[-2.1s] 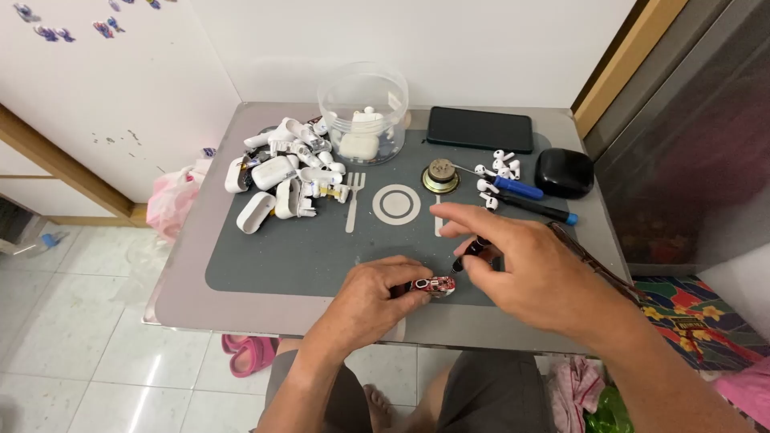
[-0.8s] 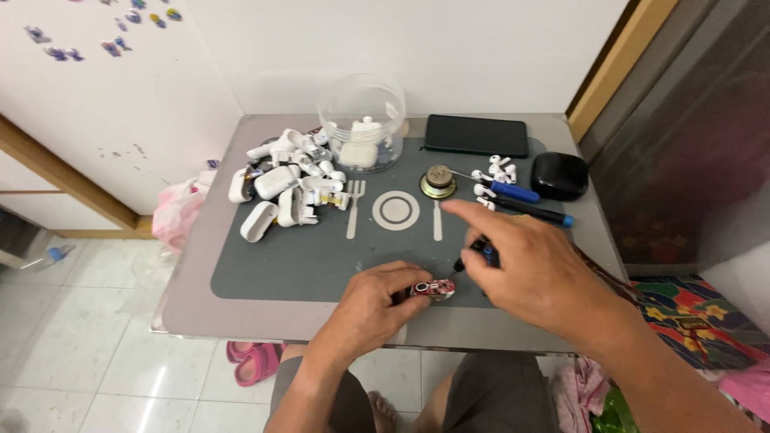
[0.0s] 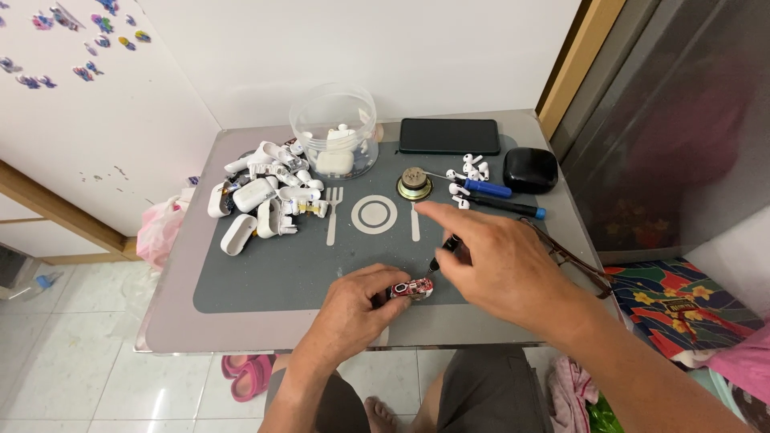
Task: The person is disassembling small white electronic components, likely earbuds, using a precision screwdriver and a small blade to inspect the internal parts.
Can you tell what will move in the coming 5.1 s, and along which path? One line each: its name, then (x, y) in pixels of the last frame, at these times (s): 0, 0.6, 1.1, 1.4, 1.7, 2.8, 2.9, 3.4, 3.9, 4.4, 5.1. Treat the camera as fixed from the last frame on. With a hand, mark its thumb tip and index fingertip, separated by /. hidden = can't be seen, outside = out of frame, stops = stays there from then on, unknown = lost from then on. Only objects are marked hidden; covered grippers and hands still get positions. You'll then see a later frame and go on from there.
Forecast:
red circuit board assembly: (411, 289) (409, 287) (420, 287) (411, 289) (411, 289) (415, 304) (414, 303) (411, 303) (411, 304) (395, 304) (396, 304)
black precision screwdriver: (448, 249) (455, 253) (458, 255) (510, 272) (512, 281) (479, 289) (472, 296) (443, 308) (441, 306) (414, 289) (378, 268)
left hand: (407, 298)/(415, 286) (414, 295)/(415, 280) (419, 275)/(426, 280) (381, 243)/(381, 251) (408, 175)/(409, 172) (405, 311)/(407, 294) (405, 311)/(405, 294) (408, 312)/(402, 292) (409, 314)/(403, 293) (407, 307)/(404, 300) (404, 310)/(405, 299)
right hand: (446, 251)/(416, 205) (454, 249)/(431, 216) (465, 247)/(453, 208) (521, 247)/(527, 224) (529, 255)/(533, 238) (490, 272)/(524, 226) (483, 281)/(520, 232) (445, 301)/(464, 263) (440, 300)/(457, 265) (377, 277)/(386, 271) (353, 273)/(360, 254)

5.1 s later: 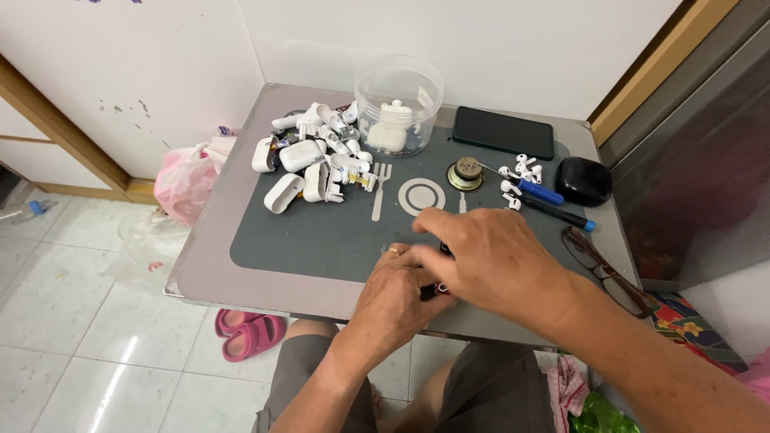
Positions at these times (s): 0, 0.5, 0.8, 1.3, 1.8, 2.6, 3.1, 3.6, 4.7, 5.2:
red circuit board assembly: (440, 289) (443, 289) (448, 288) (456, 287) stops
black precision screwdriver: (445, 249) (441, 251) (443, 249) (447, 257) (440, 250) (449, 248) (453, 250) (458, 250) (582, 284) (589, 287)
left hand: (453, 296)/(454, 285) (447, 298)/(449, 285) (442, 296)/(446, 284) (446, 296)/(443, 289) (444, 296)/(436, 294) (443, 293)/(439, 292) (445, 295)/(443, 289) (444, 294)/(441, 286) (457, 167)/(450, 177) (453, 150)/(438, 158)
right hand: (419, 250)/(426, 232) (440, 259)/(403, 218) (441, 258)/(402, 212) (445, 254)/(413, 225) (426, 243)/(416, 221) (439, 246)/(411, 213) (437, 249)/(423, 215) (457, 247)/(425, 216) (603, 258)/(607, 245) (612, 261)/(615, 248)

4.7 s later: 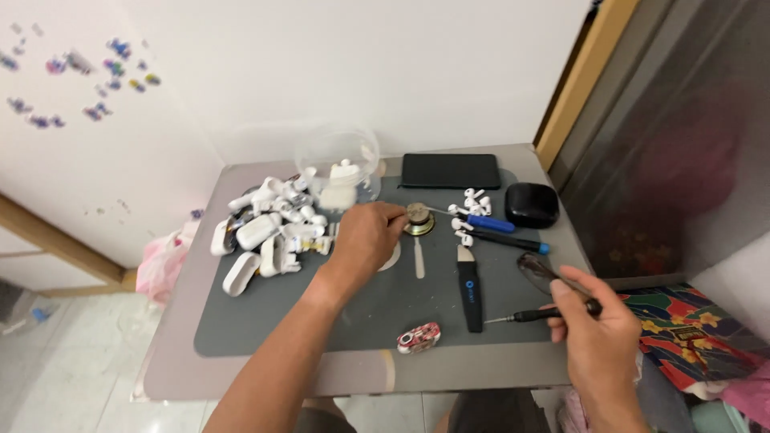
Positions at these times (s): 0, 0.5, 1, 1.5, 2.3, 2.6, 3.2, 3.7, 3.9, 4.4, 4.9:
red circuit board assembly: (419, 338) (419, 338) (416, 335) (387, 311) (396, 323) (398, 326) (394, 328) (396, 334) (398, 333) (362, 313) (362, 314)
black precision screwdriver: (544, 314) (551, 316) (552, 303) (456, 390) (415, 366) (414, 362) (415, 358) (407, 365) (405, 364) (408, 362) (426, 363)
white plastic inner frame: hidden hidden hidden (397, 308) (402, 319) (405, 318) (404, 319) (402, 332) (401, 331) (402, 328) (416, 330)
left hand: (402, 218)/(398, 229) (389, 207)/(371, 220) (417, 344)/(415, 324) (387, 325)/(391, 303) (389, 332)/(400, 317) (402, 353)/(393, 297) (395, 341)/(394, 309) (395, 345)/(401, 320) (396, 345)/(401, 314) (371, 322)/(365, 291) (358, 324)/(359, 281)
right hand: (556, 285)/(560, 269) (566, 286)/(569, 271) (564, 288)/(585, 258) (455, 340)/(445, 313) (412, 325)/(403, 313) (415, 323)/(408, 314) (411, 327)/(406, 323) (411, 332)/(410, 330) (405, 332)/(405, 336) (417, 327)/(413, 313) (433, 319)/(424, 308)

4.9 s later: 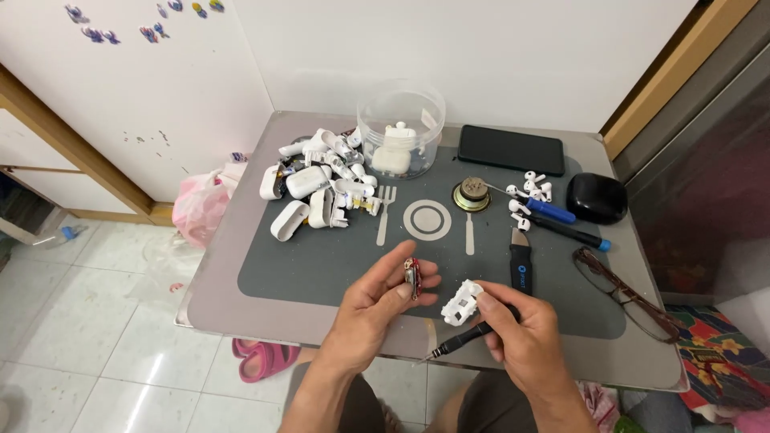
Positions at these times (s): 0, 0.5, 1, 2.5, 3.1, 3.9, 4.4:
red circuit board assembly: (411, 278) (402, 273) (411, 263) hidden hidden (332, 160) (332, 160)
black precision screwdriver: (467, 337) (465, 336) (462, 328) (461, 321) (460, 324) (473, 284) (520, 264)
white earbud case shell: (308, 182) (308, 182) (308, 182) (308, 182) (308, 182) (311, 179) (310, 153)
left hand: (411, 287)/(414, 245) (392, 275)/(405, 243) (417, 270)/(415, 247) (311, 119)/(310, 98) (335, 125)/(344, 121) (300, 192)/(322, 155) (306, 153)/(304, 119)
right hand: (482, 295)/(470, 284) (486, 295)/(471, 283) (488, 290)/(471, 277) (485, 287)/(472, 264) (478, 294)/(462, 273) (501, 282)/(491, 255) (555, 274)/(526, 252)

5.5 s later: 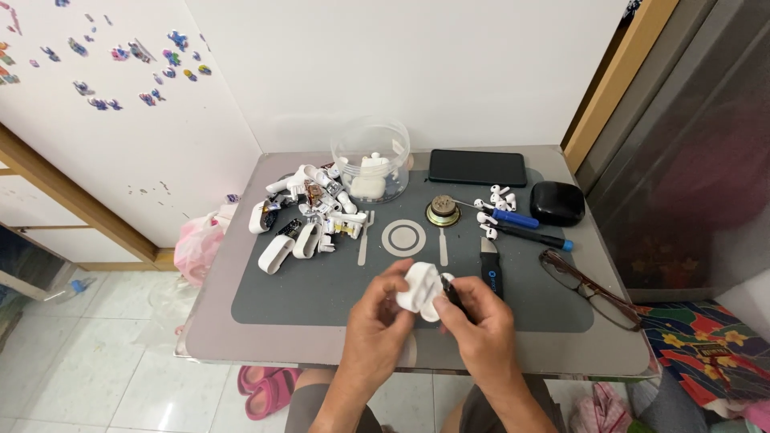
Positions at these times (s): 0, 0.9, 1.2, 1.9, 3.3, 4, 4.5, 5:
black precision screwdriver: (455, 297) (512, 284) (447, 293) (498, 280) (469, 339) (476, 344) (434, 342) (436, 331)
white earbud case shell: (420, 289) (395, 287) (412, 292) (392, 288) (392, 292) (402, 298) (386, 288) (395, 290)
black-handled pry blade: (491, 271) (491, 271) (491, 271) (491, 271) (438, 325) (438, 336) (415, 324) (426, 320)
left hand: (413, 309)/(411, 295) (385, 279)/(391, 258) (406, 292)/(409, 271) (390, 288)/(388, 257) (388, 283)/(391, 257) (399, 280)/(409, 264) (380, 277)/(390, 254) (396, 281)/(401, 260)
right hand: (439, 301)/(437, 296) (488, 286)/(513, 274) (416, 306)/(434, 281) (475, 284)/(508, 276) (447, 342)/(444, 316) (446, 344)/(432, 336) (416, 342)/(421, 321) (430, 338)/(437, 311)

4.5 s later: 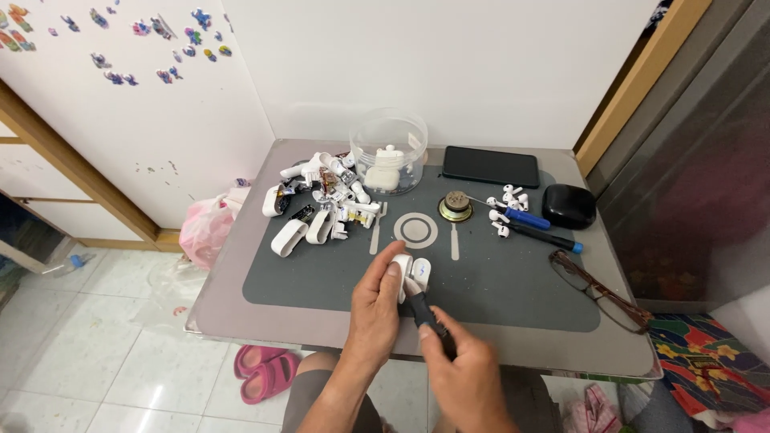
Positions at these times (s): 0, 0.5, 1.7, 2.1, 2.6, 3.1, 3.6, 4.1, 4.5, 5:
black precision screwdriver: (443, 333) (444, 323) (535, 295) (571, 282) (562, 310) (550, 273) (529, 291) (485, 314) (485, 320) (479, 322)
white earbud case shell: (402, 275) (410, 278) (383, 250) (363, 224) (341, 194) stops
black-handled pry blade: (426, 314) (436, 311) (516, 278) (528, 288) (532, 286) (534, 279) stops
earbud case insert with lid and circuit board: hidden hidden (446, 248) (446, 248) (459, 263) (454, 294) (454, 291) (440, 273) (437, 278) (430, 276)
left hand: (394, 266)/(404, 244) (409, 270)/(415, 251) (391, 261)/(387, 232) (359, 198)/(360, 173) (452, 271)/(454, 269) (445, 303)/(447, 283) (450, 300)/(451, 285) (432, 282)/(434, 277) (421, 277)/(427, 285) (415, 267)/(419, 293)
right hand: (425, 332)/(430, 312) (438, 329)/(446, 304) (520, 289)/(523, 294) (554, 277)/(567, 264) (535, 298)/(541, 272) (528, 270)/(533, 267) (529, 273)/(542, 250) (441, 281)/(438, 283) (450, 290)/(434, 293) (447, 284)/(432, 287)

